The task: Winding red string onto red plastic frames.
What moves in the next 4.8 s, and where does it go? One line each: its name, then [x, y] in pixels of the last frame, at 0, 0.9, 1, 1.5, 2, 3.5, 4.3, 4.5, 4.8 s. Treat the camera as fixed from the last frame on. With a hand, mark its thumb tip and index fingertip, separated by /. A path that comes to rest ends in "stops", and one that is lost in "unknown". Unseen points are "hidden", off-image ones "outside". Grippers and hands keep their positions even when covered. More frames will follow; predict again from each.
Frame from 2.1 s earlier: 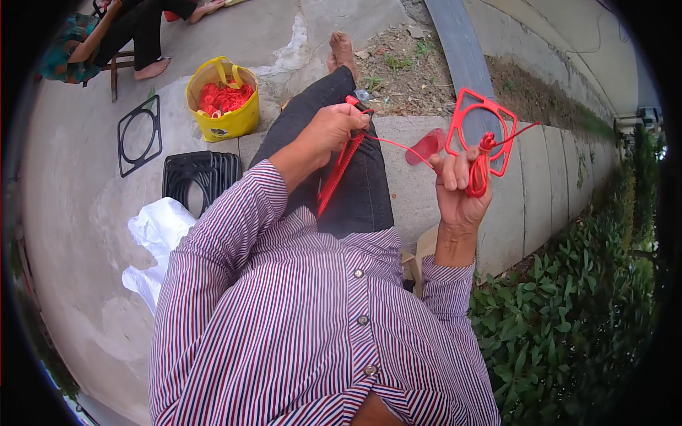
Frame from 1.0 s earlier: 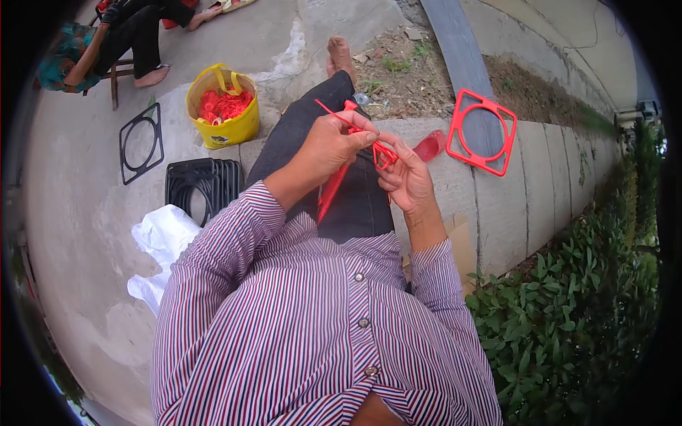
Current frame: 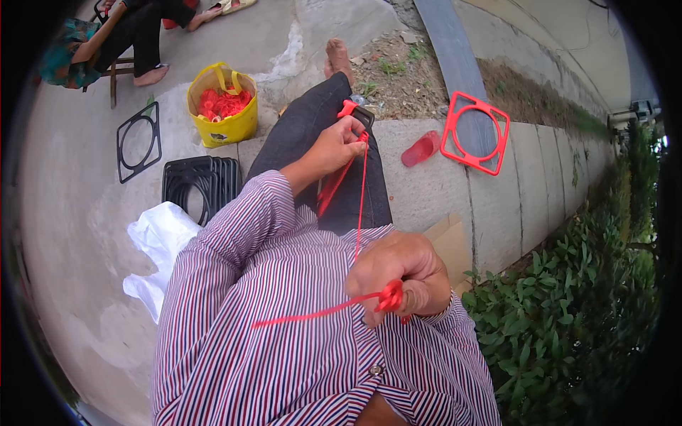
bundle of red string: [392, 297] [356, 120] [364, 125] [474, 230] [386, 171] [388, 133] [479, 145] [447, 194] [418, 156]
left hand: [364, 145]/[365, 132] [356, 111]/[355, 120] [363, 112]/[361, 122] [364, 123]/[360, 128] [386, 142]/[384, 141] [354, 108]/[356, 113] [363, 115]/[361, 127] [366, 123]/[362, 128] [380, 140]/[376, 136]
right hand: [407, 310]/[382, 313] [369, 132]/[373, 122] [371, 132]/[376, 120] [492, 224]/[480, 220] [398, 155]/[385, 164] [389, 140]/[387, 129] [479, 155]/[470, 156] [459, 189]/[452, 194] [432, 149]/[420, 154]

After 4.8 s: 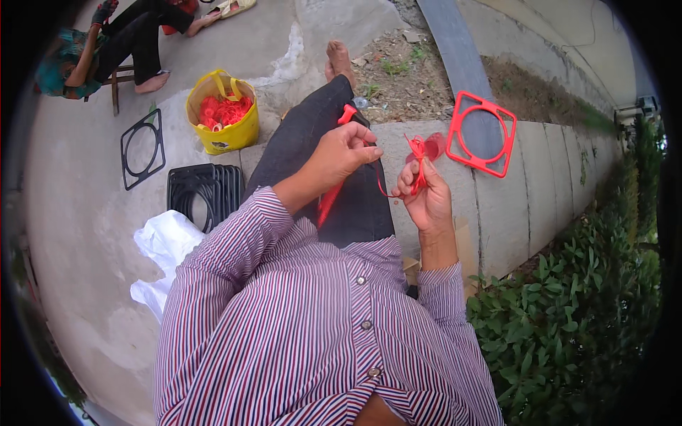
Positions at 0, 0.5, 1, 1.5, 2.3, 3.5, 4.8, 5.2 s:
black plastic frame partly wrapped in red string: [342, 165] [347, 160] [346, 164] [348, 163] [344, 161] [343, 163] [353, 143] [352, 155]
bundle of red string: [419, 165] [362, 148] [353, 181] [424, 327] [371, 143] [430, 177] [422, 206] [437, 224]
left hand: [379, 150]/[375, 145] [352, 143]/[353, 136] [363, 152]/[365, 147] [367, 151]/[369, 135] [351, 120]/[353, 134] [371, 148]/[366, 145] [378, 164]/[380, 160] [370, 162]/[367, 149]
right hand: [433, 157]/[421, 163] [360, 146]/[363, 134] [370, 178]/[374, 174] [451, 330]/[421, 306] [381, 144]/[378, 134] [434, 178]/[422, 183] [426, 218]/[416, 208] [436, 241]/[424, 228]

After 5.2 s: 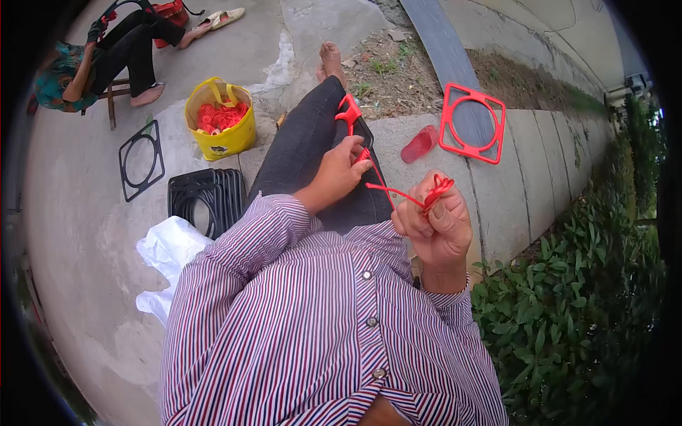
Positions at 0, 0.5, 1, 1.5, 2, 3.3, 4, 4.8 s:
bundle of red string: [435, 193] [362, 147] [440, 130] [476, 178] [338, 126] [361, 151] [491, 168] [339, 132]
left hand: [367, 152]/[363, 140] [352, 137]/[351, 145] [365, 127]/[362, 138] [357, 130]/[352, 140] [337, 127]/[336, 126] [349, 133]/[351, 141] [355, 123]/[356, 142] [336, 128]/[336, 124]
right hand: [436, 208]/[424, 198] [367, 148]/[365, 139] [435, 137]/[425, 136] [476, 177]/[462, 188] [385, 142]/[379, 140] [373, 155]/[371, 145] [488, 182]/[477, 183] [389, 145]/[380, 144]

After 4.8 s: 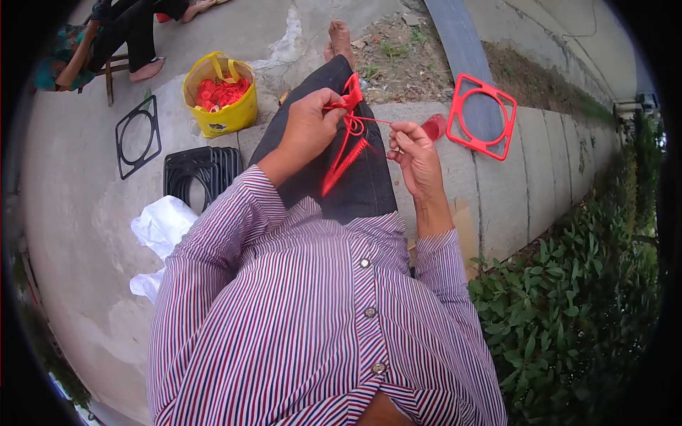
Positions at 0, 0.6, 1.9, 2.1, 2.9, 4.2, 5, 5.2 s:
bundle of red string: [346, 115] [392, 207] [354, 126] [369, 122] [433, 179] [458, 146] [399, 159] [373, 141]
left hand: [343, 111]/[343, 106] [371, 156]/[364, 147] [357, 121]/[351, 128] [367, 114]/[365, 121] [359, 112]/[360, 132] [365, 163]/[360, 153] [357, 126]/[357, 125] [357, 136]/[355, 139]
right hand: [399, 133]/[389, 131] [408, 206]/[398, 199] [375, 127]/[377, 124] [379, 124]/[379, 118] [462, 179]/[450, 183] [428, 149]/[421, 142] [398, 152]/[396, 148] [373, 145]/[371, 130]

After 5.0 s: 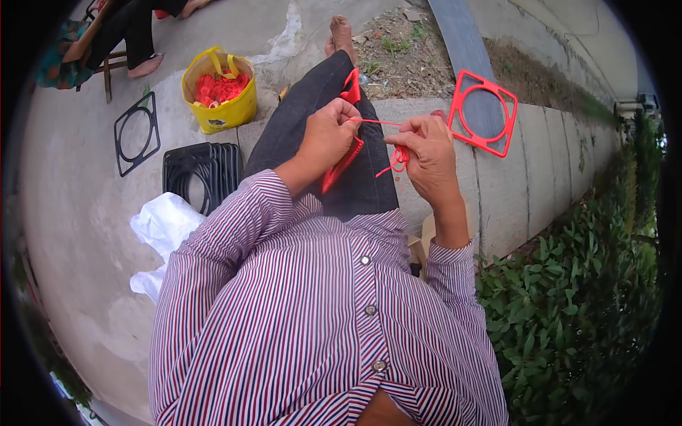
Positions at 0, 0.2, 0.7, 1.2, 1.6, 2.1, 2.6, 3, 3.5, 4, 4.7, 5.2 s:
black plastic frame partly wrapped in red string: [345, 131] [351, 131] [350, 133] [347, 134] [348, 134] [349, 134] [348, 133] [350, 134] [358, 137] [349, 134] stops
bundle of red string: [402, 155] [374, 137] [360, 127] [484, 189] [387, 144] [384, 135] [349, 112] [409, 127] [489, 240] [362, 149] [479, 126] [447, 167]
left hand: [359, 122]/[358, 121] [359, 132]/[357, 135] [358, 117]/[356, 123] [358, 117]/[358, 135] [382, 141]/[378, 138] [369, 124]/[366, 134] [346, 116]/[344, 115] [367, 156]/[365, 152] [371, 165]/[365, 153] [351, 137]/[350, 148] [358, 122]/[356, 140] [358, 135]/[354, 141]
right hand: [401, 149]/[398, 144] [375, 141]/[373, 126] [371, 129]/[370, 116] [494, 194]/[481, 187] [410, 137]/[391, 138] [400, 130]/[388, 121] [368, 139]/[371, 128] [407, 135]/[406, 125] [492, 256]/[474, 236] [367, 149]/[367, 138] [470, 133]/[465, 123] [449, 173]/[443, 168]

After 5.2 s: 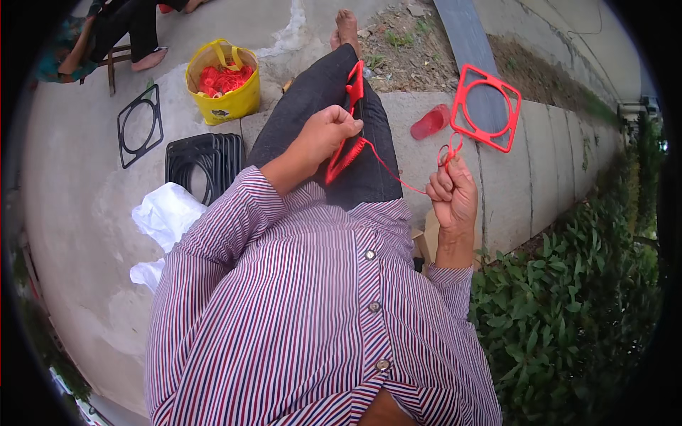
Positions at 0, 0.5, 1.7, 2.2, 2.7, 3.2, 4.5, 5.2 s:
bundle of red string: [450, 155] [342, 130] [374, 139] [363, 120] [448, 97] [435, 154] [499, 191] [348, 149]
left hand: [360, 122]/[356, 128] [346, 135]/[348, 129] [350, 125]/[352, 133] [360, 112]/[360, 124] [355, 114]/[359, 126] [359, 128]/[355, 138] [375, 174]/[365, 165] [349, 132]/[348, 140]
right hand: [452, 161]/[446, 157] [368, 136]/[369, 125] [375, 141]/[374, 131] [372, 129]/[369, 120] [439, 108]/[430, 104] [444, 158]/[435, 163] [490, 210]/[467, 194] [368, 148]/[365, 137]

